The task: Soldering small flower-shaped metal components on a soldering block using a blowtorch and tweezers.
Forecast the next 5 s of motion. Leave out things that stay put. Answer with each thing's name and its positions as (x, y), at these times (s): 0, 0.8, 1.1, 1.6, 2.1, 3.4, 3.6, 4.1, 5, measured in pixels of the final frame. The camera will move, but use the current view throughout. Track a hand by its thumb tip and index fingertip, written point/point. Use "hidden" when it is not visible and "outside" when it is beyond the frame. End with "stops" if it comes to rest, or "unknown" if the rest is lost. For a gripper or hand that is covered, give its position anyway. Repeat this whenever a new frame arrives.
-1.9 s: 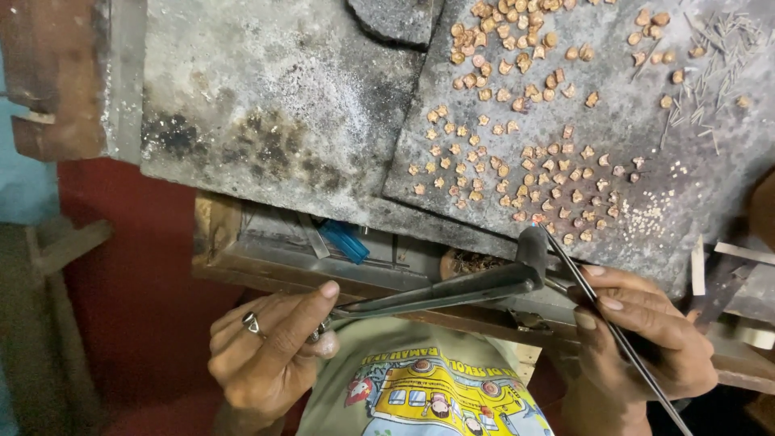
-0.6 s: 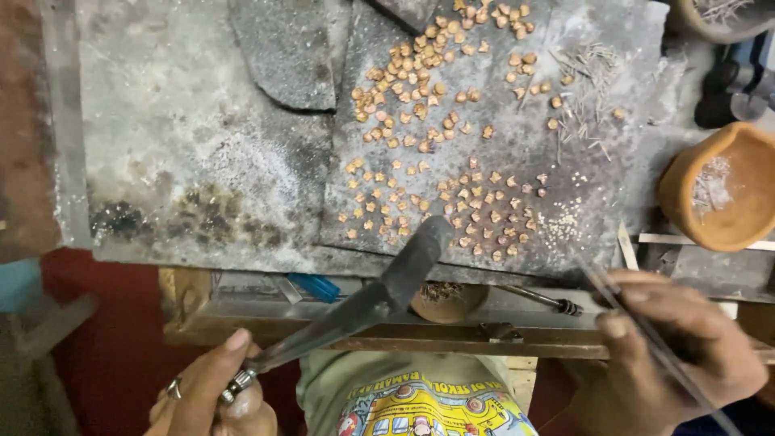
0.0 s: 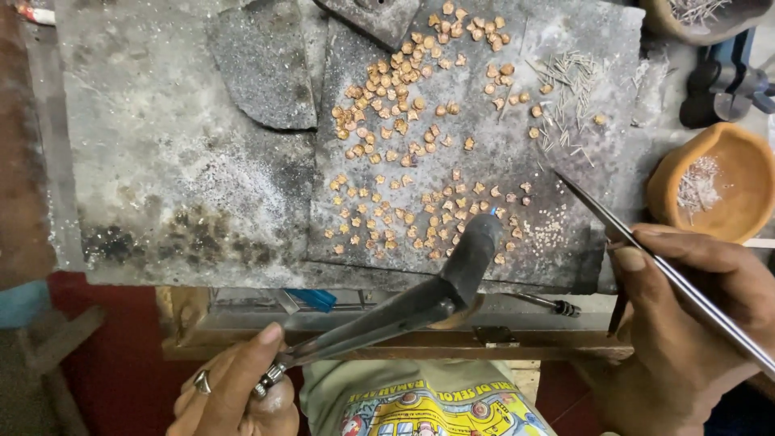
metal blowtorch: (375, 325) (404, 316) (431, 295) (456, 264) (421, 240) (449, 221) (448, 221) (450, 226) (303, 282)
long steel tweezers: (664, 268) (660, 260) (670, 288) (654, 286) (647, 281) (648, 284) (647, 285) (650, 286) (553, 332)
left hand: (277, 370)/(269, 329) (307, 361)/(301, 321) (335, 351)/(326, 308) (366, 327)/(356, 277) (305, 293)/(303, 246) (340, 267)/(337, 206) (341, 268)/(340, 206) (343, 274)/(342, 210) (150, 336)/(168, 250)
right hand: (628, 243)/(666, 247) (622, 251)/(646, 240) (630, 269)/(665, 267) (614, 259)/(643, 255) (611, 257)/(641, 256) (606, 253)/(633, 252) (606, 254)/(632, 252) (607, 255)/(634, 251) (529, 313)/(548, 316)

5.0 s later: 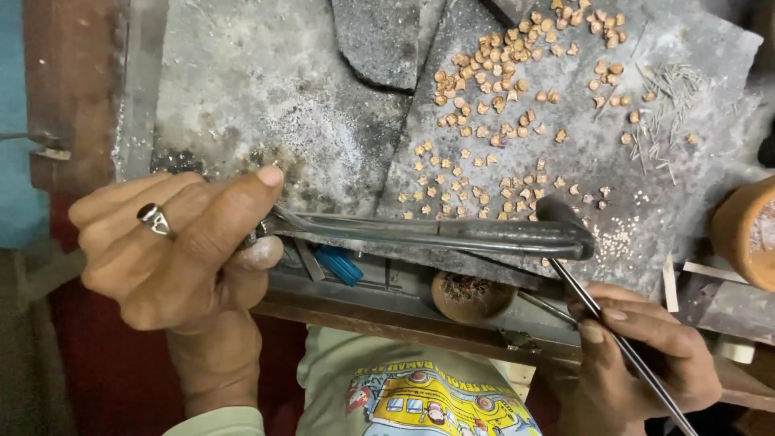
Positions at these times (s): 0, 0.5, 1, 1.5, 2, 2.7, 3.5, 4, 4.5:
metal blowtorch: (412, 233) (402, 247) (407, 243) (410, 243) (410, 241) (401, 227) (476, 210) (461, 206) (476, 218)
long steel tweezers: (615, 337) (607, 336) (605, 336) (609, 336) (607, 335) (600, 331) (737, 304) (737, 301) (740, 298)
left hand: (266, 254)/(278, 175) (275, 257)/(302, 189) (283, 251)/(313, 187) (287, 248)/(316, 187) (284, 247)/(316, 185) (263, 244)/(279, 168) (352, 223)/(350, 166) (334, 218)/(331, 158) (353, 224)/(350, 167)
right hand: (591, 315)/(611, 321) (582, 308)/(601, 316) (578, 304)/(598, 311) (578, 305)/(601, 309) (576, 304)/(600, 308) (572, 312)/(599, 312) (686, 250)/(714, 251) (690, 252)/(723, 253) (692, 249)/(721, 247)

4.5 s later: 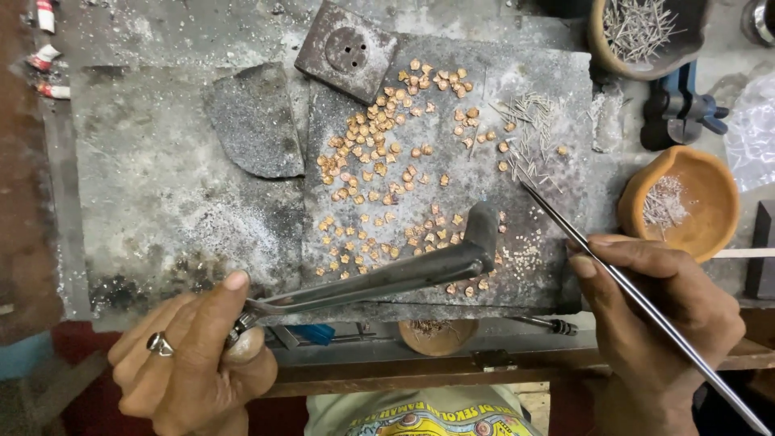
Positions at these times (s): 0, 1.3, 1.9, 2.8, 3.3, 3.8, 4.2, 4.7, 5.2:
metal blowtorch: (363, 287) (427, 296) (434, 293) (434, 294) (329, 277) (307, 317) (312, 314) (315, 308) (317, 305)
long steel tweezers: (633, 294) (620, 327) (615, 329) (613, 331) (605, 332) (541, 343) (541, 341) (533, 342) (529, 341)
left hand: (237, 330)/(236, 274) (318, 321)/(323, 276) (328, 320)/(335, 275) (330, 324)/(335, 274) (197, 343)/(197, 273) (187, 352)/(213, 292) (200, 350)/(222, 289) (204, 345)/(224, 281) (205, 342)/(229, 282)
right hand: (583, 256)/(607, 249) (588, 311)/(609, 302) (584, 313)/(606, 308) (583, 314)/(606, 309) (583, 325)/(604, 319) (509, 315)/(526, 317) (512, 315)/(529, 320) (503, 313)/(520, 318) (501, 311)/(520, 316)

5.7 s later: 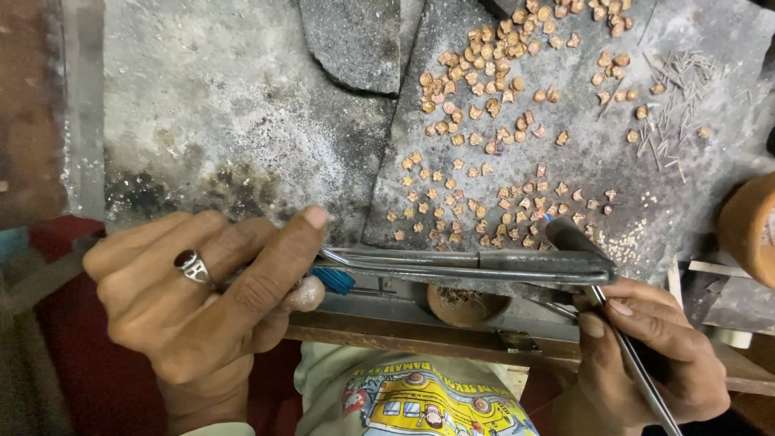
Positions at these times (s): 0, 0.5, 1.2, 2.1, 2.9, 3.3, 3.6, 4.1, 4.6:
metal blowtorch: (448, 266) (430, 252) (436, 268) (447, 289) (465, 287) (512, 275) (586, 265) (626, 249) (614, 252)
long steel tweezers: (624, 343) (624, 343) (647, 360) (767, 328) outside outside outside (739, 323) (733, 325)
left hand: (309, 288)/(328, 213) (271, 288)/(266, 200) (283, 270)/(297, 216) (279, 276)/(312, 225) (310, 279)/(325, 229) (376, 292)/(379, 229) (430, 284)/(446, 221) (489, 280)/(490, 210) (485, 287)/(486, 218)
right hand: (591, 304)/(614, 312) (590, 309)/(614, 310) (608, 342)/(648, 331) (724, 287)/(765, 287) (742, 296)/outside (772, 278)/outside (747, 299)/outside (708, 299)/(729, 295) (699, 300)/(720, 295)

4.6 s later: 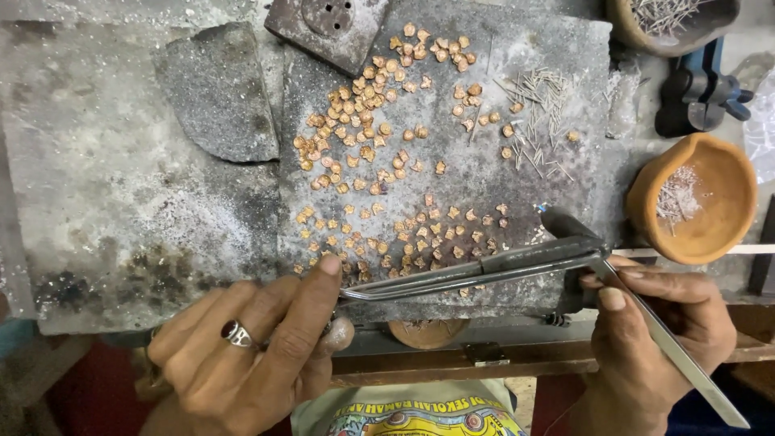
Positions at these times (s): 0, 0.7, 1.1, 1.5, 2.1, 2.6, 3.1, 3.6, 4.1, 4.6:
metal blowtorch: (458, 275) (457, 273) (451, 279) (318, 283) (318, 312) (324, 313) (332, 314) stops
long steel tweezers: (644, 310) (638, 307) (639, 307) (626, 318) (562, 342) stops
left hand: (337, 330)/(339, 264) (339, 326)/(339, 258) (332, 334)/(333, 262) (151, 356)/(151, 278) (175, 360)/(198, 282) (180, 359)/(202, 284) (202, 357)/(217, 283) (208, 355)/(221, 283) (193, 357)/(214, 281) (204, 356)/(219, 283)
right hand: (608, 290)/(633, 281) (609, 291)/(634, 280) (610, 291)/(634, 281) (603, 311)/(623, 299) (533, 308)/(551, 317) (527, 312)/(549, 315) (533, 308)/(554, 314) stops

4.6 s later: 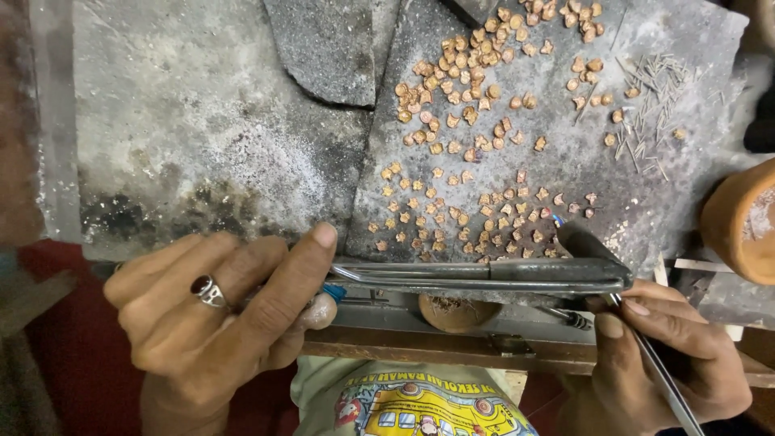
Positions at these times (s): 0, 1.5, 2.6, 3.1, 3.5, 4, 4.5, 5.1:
metal blowtorch: (464, 277) (441, 247) (453, 267) (464, 267) (467, 270) (465, 266) (459, 262) (422, 245)
long steel tweezers: (643, 343) (637, 335) (688, 324) (687, 320) (675, 313) (672, 313) (673, 315) (734, 323)
left hand: (323, 307)/(333, 231) (268, 293)/(261, 211) (302, 289)/(311, 223) (319, 296)/(328, 219) (323, 300)/(331, 223) (323, 298)/(330, 220) (310, 293)/(311, 218) (267, 282)/(263, 210)
right hand: (610, 302)/(629, 313) (606, 307)/(632, 312) (640, 290)/(671, 295) (641, 294)/(667, 292) (638, 293)/(665, 289) (637, 294)/(661, 293) (638, 294)/(661, 291) (706, 304)/(730, 302)

